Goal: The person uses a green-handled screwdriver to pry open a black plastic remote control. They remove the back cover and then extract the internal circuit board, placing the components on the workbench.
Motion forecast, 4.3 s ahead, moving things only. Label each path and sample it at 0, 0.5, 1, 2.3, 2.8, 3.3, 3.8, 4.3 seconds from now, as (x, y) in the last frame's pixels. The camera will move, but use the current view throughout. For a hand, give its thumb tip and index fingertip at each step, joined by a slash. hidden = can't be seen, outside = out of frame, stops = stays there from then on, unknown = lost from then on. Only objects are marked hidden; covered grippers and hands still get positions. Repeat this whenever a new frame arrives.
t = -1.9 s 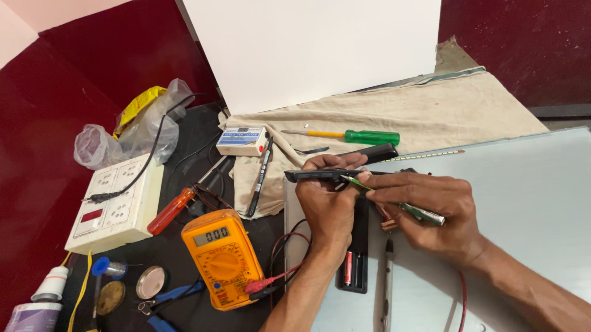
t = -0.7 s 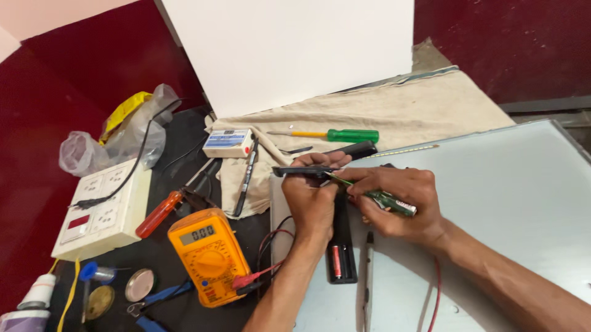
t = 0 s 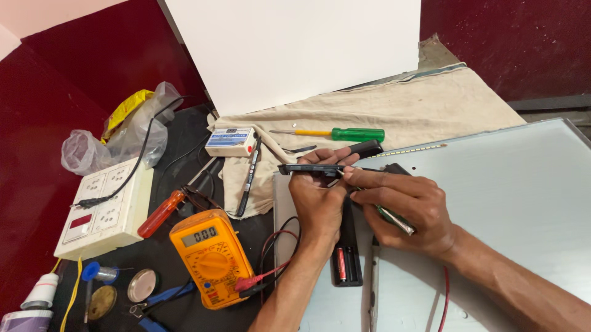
translucent green tester screwdriver: (383, 211) (403, 173) (406, 161) (398, 169) (387, 196) (395, 192) (395, 197) (404, 172)
black remote body with white circuit board: (320, 171) (326, 169) (330, 171) (329, 171) (328, 172) (327, 170) (327, 168) (337, 169)
black remote cover: (322, 167) (328, 166) (332, 167) (331, 167) (330, 167) (329, 165) (330, 164) (339, 165)
left hand: (352, 170)/(333, 153) (363, 172)/(341, 153) (367, 178)/(343, 155) (365, 182)/(348, 160) (358, 176)/(344, 160) (358, 168)/(343, 158) (360, 170)/(345, 157) (376, 177)/(360, 160)
right hand: (367, 202)/(359, 195) (377, 180)/(369, 172) (379, 174)/(373, 167) (374, 180)/(366, 170) (364, 195)/(355, 185) (375, 189)/(364, 181) (372, 191)/(360, 184) (375, 178)/(371, 172)

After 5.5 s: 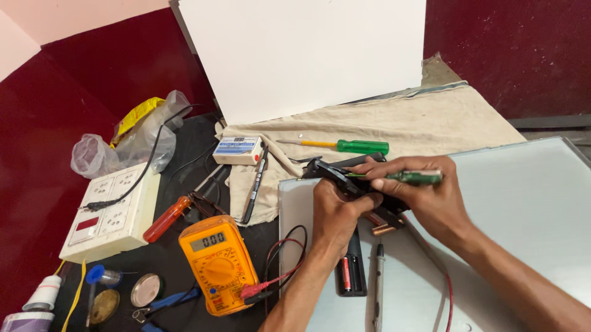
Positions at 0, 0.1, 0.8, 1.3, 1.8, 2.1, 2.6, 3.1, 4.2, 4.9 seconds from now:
translucent green tester screwdriver: (400, 177) (394, 187) (395, 199) (389, 208) (399, 206) (393, 210) (398, 203) (397, 210) (392, 222) (399, 191)
black remote body with white circuit board: (345, 184) (341, 179) (333, 181) (332, 180) (332, 180) (332, 180) (330, 179) (331, 178) (328, 177) (339, 178)
black remote cover: (350, 179) (345, 176) (335, 177) (334, 176) (335, 176) (334, 175) (332, 174) (333, 174) (331, 173) (341, 174)
left hand: (375, 197)/(372, 173) (372, 189)/(369, 175) (355, 186)/(356, 176) (356, 187)/(355, 176) (361, 180)/(359, 175) (358, 176)/(358, 174) (358, 175)/(355, 170) (359, 172)/(360, 170) (362, 172)/(359, 168) (369, 181)/(371, 179)
right hand: (375, 184)/(368, 174) (368, 187)/(361, 177) (365, 199)/(357, 189) (364, 203)/(354, 193) (371, 201)/(360, 192) (370, 204)/(361, 195) (366, 193)/(359, 184) (377, 203)/(364, 195) (368, 206)/(357, 197) (365, 189)/(360, 182)

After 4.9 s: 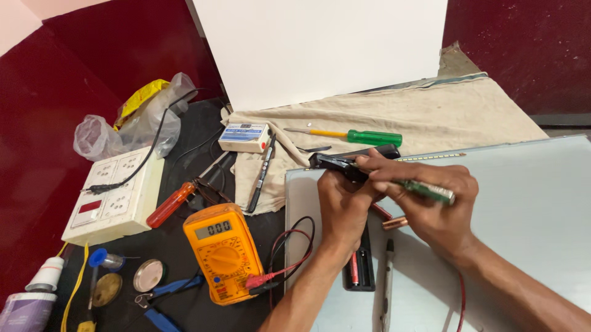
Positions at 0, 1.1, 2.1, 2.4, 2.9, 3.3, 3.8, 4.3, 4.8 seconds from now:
translucent green tester screwdriver: (413, 186) (411, 157) (417, 168) (411, 196) (414, 180) (413, 172) (414, 160) (402, 178) (408, 201)
black remote body with white circuit board: (348, 171) (356, 178) (353, 175) (349, 173) (356, 173) (358, 175) (360, 180) (346, 174) (342, 171)
black remote cover: (351, 166) (365, 173) (358, 168) (352, 168) (361, 170) (363, 170) (366, 175) (353, 171) (346, 166)
left hand: (380, 175)/(381, 173) (383, 181)/(383, 170) (374, 167)/(367, 177) (367, 165)/(371, 166) (377, 172)/(381, 174) (379, 174)/(380, 182) (379, 177)/(382, 178) (367, 171)/(372, 169) (366, 167)/(366, 168)
right hand: (377, 183)/(372, 175) (383, 161)/(374, 156) (391, 172)/(386, 167) (379, 186)/(374, 180) (383, 183)/(379, 176) (383, 170)/(378, 161) (385, 160)/(379, 158) (369, 179)/(364, 168) (375, 191)/(375, 180)

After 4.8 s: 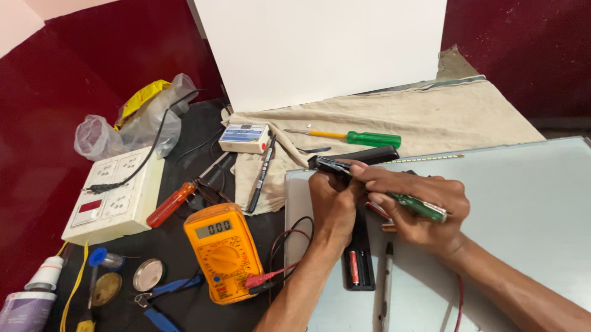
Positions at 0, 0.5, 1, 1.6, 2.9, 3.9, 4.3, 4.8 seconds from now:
translucent green tester screwdriver: (406, 201) (394, 219) (408, 165) (408, 181) (400, 178) (401, 159) (435, 133) (418, 156)
black remote body with white circuit board: (342, 172) (336, 170) (356, 178) (346, 171) (353, 181) (361, 195) (356, 199) (349, 191)
black remote cover: (345, 167) (339, 165) (364, 174) (352, 167) (359, 175) (368, 177) (362, 173) (353, 162)
left hand: (365, 168)/(365, 169) (358, 163)/(369, 176) (376, 175)/(378, 181) (370, 171)/(362, 160) (369, 172)/(369, 167) (361, 185)/(364, 168) (346, 177)/(365, 163) (330, 168)/(349, 147)
right hand: (374, 191)/(374, 181) (371, 198)/(357, 188) (375, 170)/(369, 160) (373, 178)/(368, 168) (368, 171)/(363, 163) (372, 157)/(365, 151) (409, 133)/(406, 129) (412, 162)/(410, 148)

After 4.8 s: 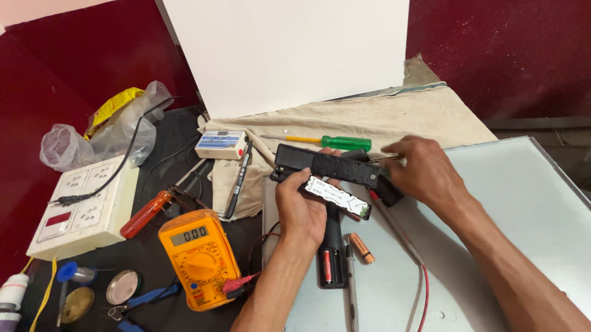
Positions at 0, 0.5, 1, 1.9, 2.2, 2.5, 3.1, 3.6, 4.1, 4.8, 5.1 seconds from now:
translucent green tester screwdriver: (388, 158) (403, 156) stops
black remote body with white circuit board: (325, 193) (322, 189) (306, 188) (313, 210) (310, 208) (307, 206) (315, 204) (312, 185) (368, 162) (347, 181) (345, 179)
black remote cover: (328, 165) (332, 156) (362, 158) (370, 194) (374, 190) (368, 189) (402, 192) (417, 225) stops
left hand: (306, 171)/(325, 151) (305, 172)/(307, 142) (284, 179)/(280, 149) (334, 187)/(337, 167) (329, 185)/(333, 168) (326, 182)/(330, 166) (305, 163)/(315, 150) (264, 159)/(284, 135) (342, 175)/(351, 159) (334, 168)/(355, 154) (334, 169)/(352, 154)
right hand: (384, 163)/(382, 150) (376, 157)/(365, 152) (402, 141)/(390, 130) (362, 157)/(357, 139) (349, 174)/(349, 137) (361, 155)/(347, 134) (393, 153)/(378, 140) (350, 197)/(342, 166) (394, 165)/(383, 140) (370, 167)/(368, 133) (361, 169)/(362, 138)

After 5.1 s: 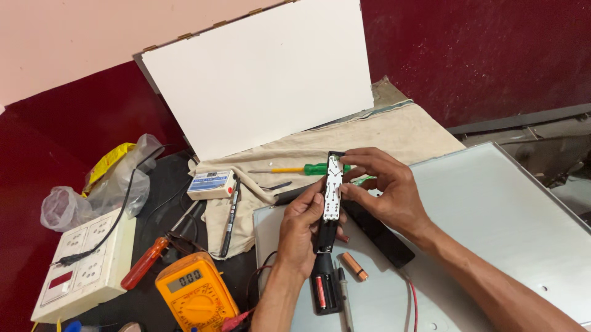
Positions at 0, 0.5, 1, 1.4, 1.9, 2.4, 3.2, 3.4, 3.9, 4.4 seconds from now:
translucent green tester screwdriver: (368, 179) (368, 179) (368, 179) (368, 179) (362, 177) (364, 178) (338, 252) (336, 250) (346, 239) (347, 241)
black remote body with white circuit board: (331, 200) (321, 192) (323, 191) (318, 191) (298, 188) (303, 185) stops
left hand: (319, 192)/(335, 175) (308, 188)/(318, 166) (313, 187)/(319, 166) (309, 187)/(316, 171) (287, 183)/(301, 177) (287, 181)/(299, 162) (287, 182)/(300, 159) (288, 182)/(302, 158) (291, 182)/(305, 158) (298, 184)/(301, 165)
right hand: (344, 189)/(341, 160) (334, 206)/(327, 175) (336, 211)/(329, 187) (336, 212)/(328, 192) (381, 177)/(368, 166) (386, 184)/(378, 176) (333, 229)/(337, 220) (333, 228)/(334, 215) (334, 221)/(339, 211) (338, 220)/(341, 204)

